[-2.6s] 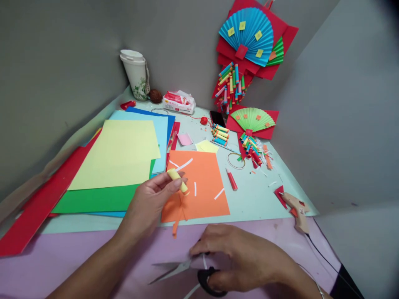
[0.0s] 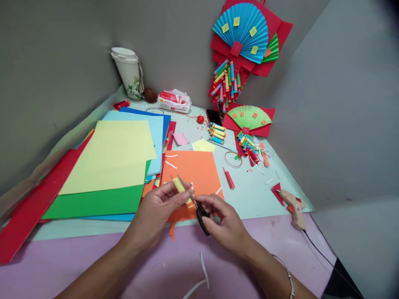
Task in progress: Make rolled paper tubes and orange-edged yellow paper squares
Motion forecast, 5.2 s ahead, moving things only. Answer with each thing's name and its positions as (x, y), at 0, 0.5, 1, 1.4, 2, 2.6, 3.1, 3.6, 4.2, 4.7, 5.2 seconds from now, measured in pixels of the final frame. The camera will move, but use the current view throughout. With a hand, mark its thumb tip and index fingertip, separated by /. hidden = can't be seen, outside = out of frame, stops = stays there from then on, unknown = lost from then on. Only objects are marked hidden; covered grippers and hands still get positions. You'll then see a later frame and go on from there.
yellow rolled paper tube: (182, 189) (174, 184) (159, 175) (160, 173) (160, 177) (162, 179) (164, 179) (167, 178) (176, 183) stops
black-handled scissors: (195, 203) (210, 193) (190, 254) stops
thin orange paper strip: hidden hidden (172, 228) (172, 228) (168, 229) (163, 227) (161, 228) (177, 212) (183, 194) stops
left hand: (192, 192)/(191, 185) (181, 183)/(181, 179) (167, 174)/(171, 170) (167, 176)/(169, 179) (163, 173)/(172, 175) (168, 175)/(172, 177) (170, 176)/(173, 183) (173, 179)/(176, 179) (180, 185)/(186, 181) stops
right hand: (202, 220)/(193, 200) (213, 207)/(208, 191) (198, 249)/(192, 252) (174, 229)/(174, 228) (176, 224)/(176, 224) (168, 228)/(173, 225) (164, 230)/(170, 232) (180, 206)/(177, 204) (186, 185)/(187, 187) stops

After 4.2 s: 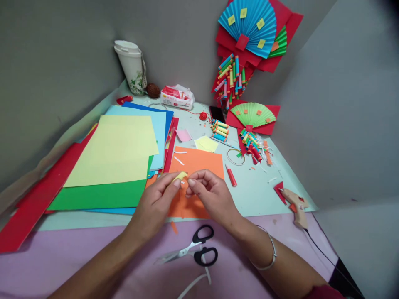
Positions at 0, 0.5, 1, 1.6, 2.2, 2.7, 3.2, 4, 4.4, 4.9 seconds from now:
left hand: (183, 181)/(189, 176) (183, 180)/(188, 177) (184, 179)/(190, 177) (186, 181)/(190, 181) (186, 181)/(187, 192) (182, 180)/(184, 182) (181, 180)/(179, 187) (183, 182)/(182, 181) (187, 187)/(184, 183) (187, 184)/(187, 185)

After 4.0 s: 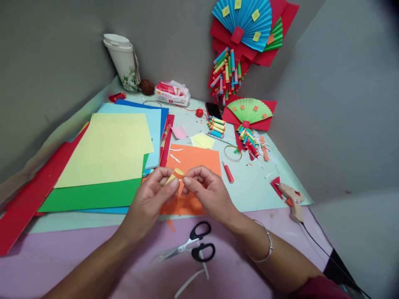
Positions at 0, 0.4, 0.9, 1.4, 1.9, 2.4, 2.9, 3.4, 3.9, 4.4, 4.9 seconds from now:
yellow rolled paper tube: (173, 178) (173, 182) (174, 180) (177, 178) (178, 177) (176, 179) (178, 177) (180, 177) stops
left hand: (177, 180)/(176, 179) (182, 185)/(179, 181) (181, 182)/(182, 183) (183, 181)/(185, 186) (184, 183)/(185, 181) (181, 184)/(176, 170) (182, 181)/(178, 174) (176, 177)/(179, 175) (181, 181)/(179, 175) (180, 179)/(181, 176) (187, 185)/(187, 178)

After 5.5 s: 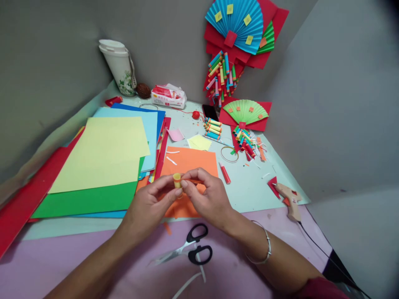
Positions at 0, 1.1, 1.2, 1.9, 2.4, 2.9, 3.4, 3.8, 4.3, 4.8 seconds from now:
yellow rolled paper tube: (177, 181) (177, 184) (177, 184) (178, 185) (179, 187) (181, 192) (177, 185) (179, 184) stops
thin orange paper strip: (178, 182) (177, 182) (177, 182) (177, 182) (177, 182) (176, 177) (175, 172) (176, 172) (174, 172) (172, 173)
left hand: (186, 189)/(188, 183) (185, 191)/(185, 190) (187, 190)/(187, 188) (182, 188)/(177, 176) (182, 191)/(176, 184) (181, 187)/(176, 189) (173, 183)/(167, 184) (170, 181)/(169, 183) (167, 179)/(168, 183) (170, 179)/(170, 179)
right hand: (184, 183)/(180, 182) (184, 183)/(182, 182) (184, 183)/(182, 182) (184, 184)/(183, 183) (183, 183)/(182, 184) (182, 184)/(180, 183) (175, 190)/(174, 187) (178, 188)/(177, 186) stops

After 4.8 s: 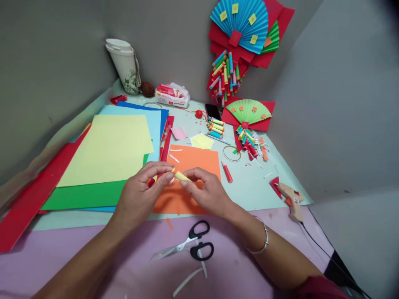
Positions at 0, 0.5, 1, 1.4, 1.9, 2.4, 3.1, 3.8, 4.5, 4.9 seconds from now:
yellow rolled paper tube: (183, 178) (183, 178) (176, 177) (176, 177) (176, 175) (183, 180) (188, 186) (189, 189) (175, 180) (182, 182)
black-handled scissors: (187, 242) (187, 242) (184, 248) (184, 247) (195, 235) (203, 191) (201, 195) (201, 195) (184, 240) (194, 231)
thin orange paper strip: (176, 169) (175, 169) (167, 167) (168, 165) (168, 165) (179, 171) (185, 175) (185, 177) (159, 252) (159, 252)
left hand: (173, 175)/(174, 175) (173, 177)/(173, 177) (165, 172)/(161, 175) (166, 170)/(164, 174) (166, 172)/(164, 173) (170, 180)/(172, 182) (177, 184)/(179, 185) (178, 185)/(178, 187) (166, 172)/(164, 176) (170, 176)/(170, 180)
right hand: (182, 183)/(181, 182) (182, 183)/(180, 181) (199, 244)/(194, 251) (204, 255)/(193, 256) (215, 248)/(197, 231) (215, 209)/(209, 190) (212, 207)/(206, 194) (213, 206)/(206, 194) (198, 240)/(187, 243) (201, 223)/(194, 212)

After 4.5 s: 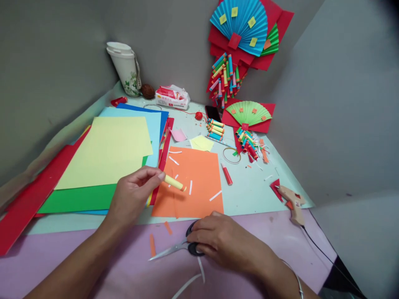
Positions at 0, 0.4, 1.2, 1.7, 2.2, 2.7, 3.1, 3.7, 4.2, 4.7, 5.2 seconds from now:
yellow rolled paper tube: (174, 183) (180, 185) (199, 199) (195, 203) (196, 200) (195, 201) (196, 201) (194, 203) (195, 201) (202, 188) (190, 192)
black-handled scissors: (183, 244) (192, 237) stops
left hand: (164, 175)/(163, 178) (168, 179)/(169, 183) (188, 198)/(190, 198) (186, 196)/(186, 199) (184, 198)/(183, 199) (186, 199)/(185, 205) (186, 197)/(186, 202) (184, 197)/(183, 204) (186, 197)/(183, 204) (187, 195)/(186, 177) (185, 194)/(184, 186)
right hand: (197, 245)/(186, 248) (199, 227)/(192, 215) (206, 208)/(202, 200) (198, 215)/(196, 201) (198, 207)/(194, 197) (198, 205)/(194, 202) (197, 205)/(194, 205) (192, 211)/(191, 206) (194, 208)/(193, 203) (207, 188)/(197, 198) (196, 193)/(193, 192)

